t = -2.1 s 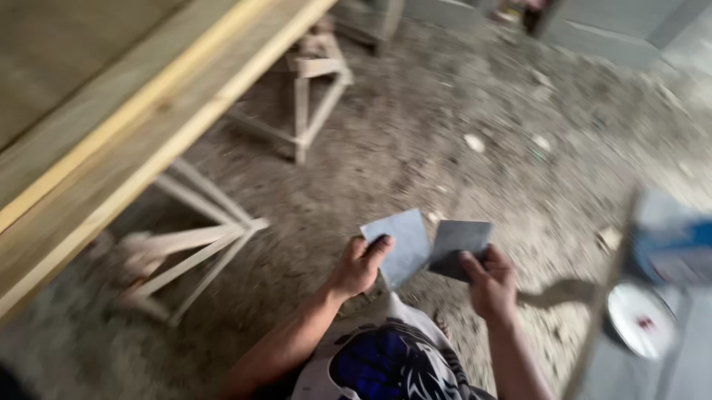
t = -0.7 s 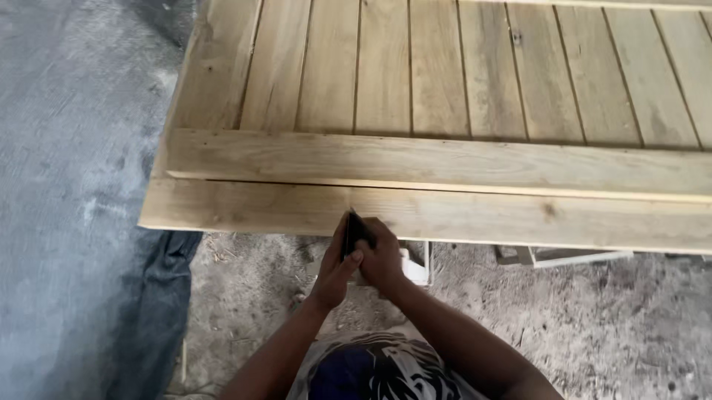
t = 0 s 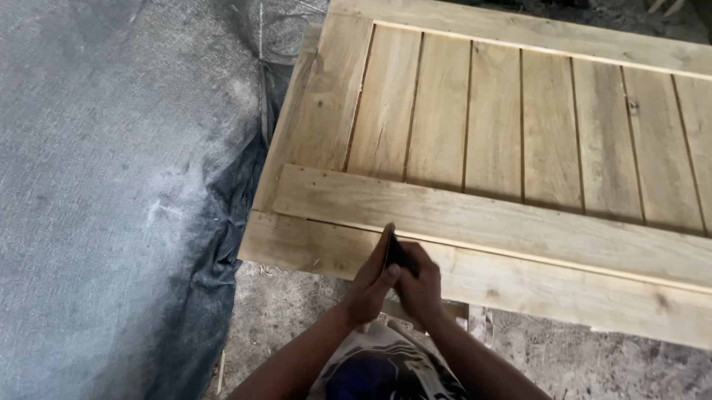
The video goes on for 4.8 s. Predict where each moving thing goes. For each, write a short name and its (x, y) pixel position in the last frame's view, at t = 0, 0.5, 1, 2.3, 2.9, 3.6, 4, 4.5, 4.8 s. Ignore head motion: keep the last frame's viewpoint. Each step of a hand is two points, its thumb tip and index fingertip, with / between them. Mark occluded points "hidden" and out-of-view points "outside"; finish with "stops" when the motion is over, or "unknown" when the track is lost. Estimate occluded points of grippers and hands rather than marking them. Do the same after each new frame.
gray metal scraper blade: (389, 251) (354, 207) (324, 143) (316, 137) stops
gray metal scraper blade: (402, 257) (381, 206) (411, 108) (403, 130) (399, 137) (410, 110) (403, 106) stops
left hand: (395, 262)/(388, 221) (347, 196)/(350, 185) (328, 97)/(329, 70) (382, 129)/(387, 130) (378, 143)/(383, 147) (364, 123)/(370, 121) (382, 106)/(386, 100) (394, 104)/(398, 101) (385, 102)/(386, 104)
right hand: (400, 265)/(395, 246) (374, 216)/(370, 211) (401, 115)/(401, 119) (390, 138)/(400, 145) (384, 146)/(385, 149) (399, 119)/(409, 125) (396, 119)/(402, 123) (395, 117)/(396, 122) (397, 115)/(399, 117)

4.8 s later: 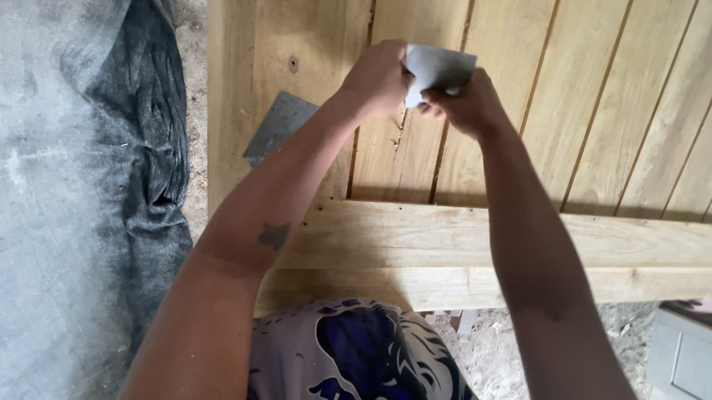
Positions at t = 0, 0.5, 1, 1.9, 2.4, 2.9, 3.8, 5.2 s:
gray metal scraper blade: (437, 73) (410, 89) (393, 122) (403, 101) (399, 107) (396, 126) (388, 162) (447, 85)
left hand: (409, 72)/(408, 70) (399, 109)/(392, 108) (397, 138)/(390, 140) (404, 123)/(403, 115) (393, 134)/(381, 143) (390, 157)/(378, 167) (385, 196)/(371, 206) (416, 83)/(431, 57)
right hand: (427, 96)/(428, 92) (416, 100)/(407, 91) (406, 115)/(404, 117) (421, 90)/(419, 83) (413, 92)/(407, 87) (410, 110)/(403, 102) (400, 153)/(392, 142) (425, 110)/(423, 108)

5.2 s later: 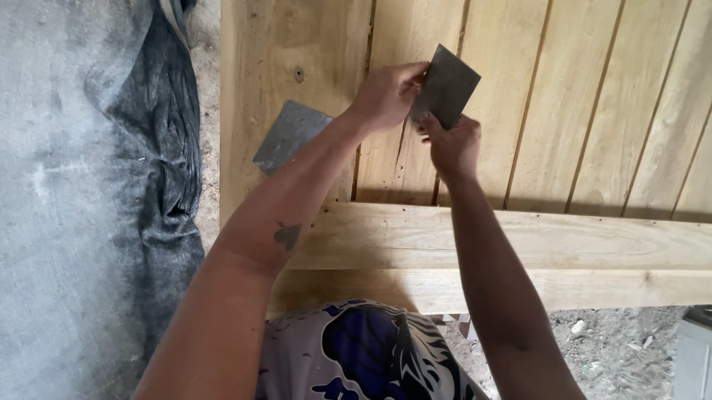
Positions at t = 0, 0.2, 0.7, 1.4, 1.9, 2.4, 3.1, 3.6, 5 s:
gray metal scraper blade: (291, 139) (291, 139) (291, 139) (291, 139) (291, 139) (291, 139) (291, 139) (291, 139) (337, 176)
gray metal scraper blade: (445, 88) (444, 90) (441, 106) (434, 147) (420, 154) (428, 167) (498, 201) (492, 200) (560, 236)
left hand: (415, 87)/(429, 62) (413, 85)/(422, 73) (369, 123)/(380, 103) (316, 145)/(303, 110) (314, 145)/(303, 114) (316, 142)/(303, 111) (396, 220)/(392, 194) (415, 203)/(392, 206) (328, 160)/(316, 141)
right hand: (424, 112)/(423, 111) (425, 120)/(427, 121) (428, 127)/(434, 136) (418, 165)/(423, 166) (409, 175)/(419, 183) (412, 189)/(418, 192) (485, 207)/(479, 200) (485, 206)/(480, 198) (544, 235)/(546, 236)

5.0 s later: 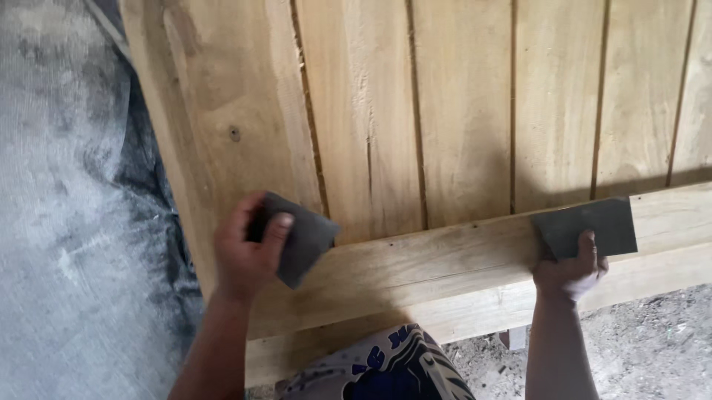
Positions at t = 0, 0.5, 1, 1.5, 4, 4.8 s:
gray metal scraper blade: (294, 237) (395, 268) (392, 262) (369, 254) (636, 207) (580, 205)
gray metal scraper blade: (585, 230) (628, 256) outside (651, 193) outside outside
left hand: (280, 223)/(265, 204) (376, 238)/(361, 228) (373, 230)/(354, 222) (345, 234)/(330, 234) (600, 187)/(583, 184) (554, 194)/(538, 197)
right hand: (566, 232)/(569, 231) (627, 267)/(622, 259) outside (652, 211)/(658, 197) outside outside

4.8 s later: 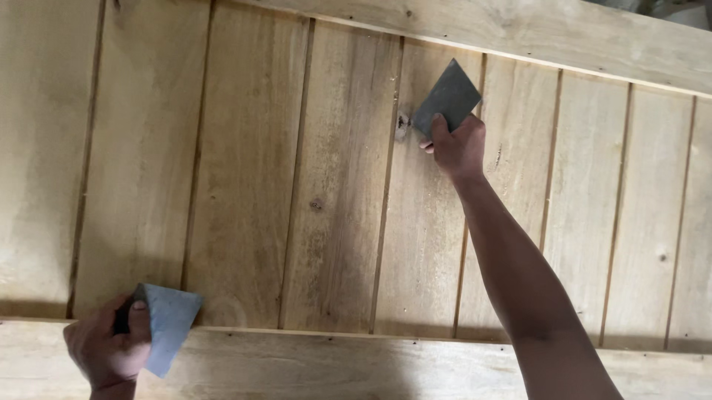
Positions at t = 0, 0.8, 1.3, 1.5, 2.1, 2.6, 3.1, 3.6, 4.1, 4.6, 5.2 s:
gray metal scraper blade: (446, 101) (425, 87) (442, 90) (448, 106) (436, 94) (432, 78) (435, 92) (430, 86) (444, 94) (441, 114) (435, 91)
left hand: (139, 305)/(130, 303) (136, 311)/(131, 309) (138, 313)/(132, 313) (136, 314)/(132, 313) (135, 314)/(132, 314) (134, 320)/(131, 319) (136, 310)/(131, 311) (139, 310)/(135, 309) (136, 310)/(131, 303) (139, 314)/(137, 312) (134, 310)/(134, 308)
right hand: (439, 113)/(431, 121) (426, 113)/(430, 115) (439, 102)/(439, 102) (439, 110)/(434, 106) (427, 104)/(429, 107) (427, 96)/(428, 96) (429, 104)/(431, 105) (428, 102)/(433, 103) (436, 106)/(442, 103) (440, 111)/(442, 113) (428, 105)/(432, 108)

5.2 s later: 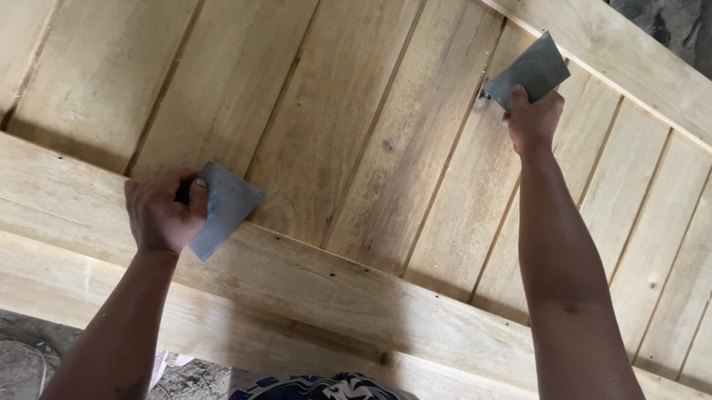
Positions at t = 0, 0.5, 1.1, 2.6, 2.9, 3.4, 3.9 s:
gray metal scraper blade: (221, 207) (221, 209) (220, 207) (247, 247) stops
gray metal scraper blade: (527, 73) (516, 72) (503, 217) (583, 140) (587, 144) (598, 144) (599, 125)
left hand: (197, 184)/(195, 184) (198, 181)/(195, 179) (199, 184)/(194, 179) (232, 232)/(222, 225) stops
right hand: (516, 85)/(517, 89) (512, 85)/(515, 90) (499, 227)/(492, 213) (564, 149)/(571, 151) (564, 160)/(570, 160) (574, 155)/(577, 160) (574, 141)/(574, 149)

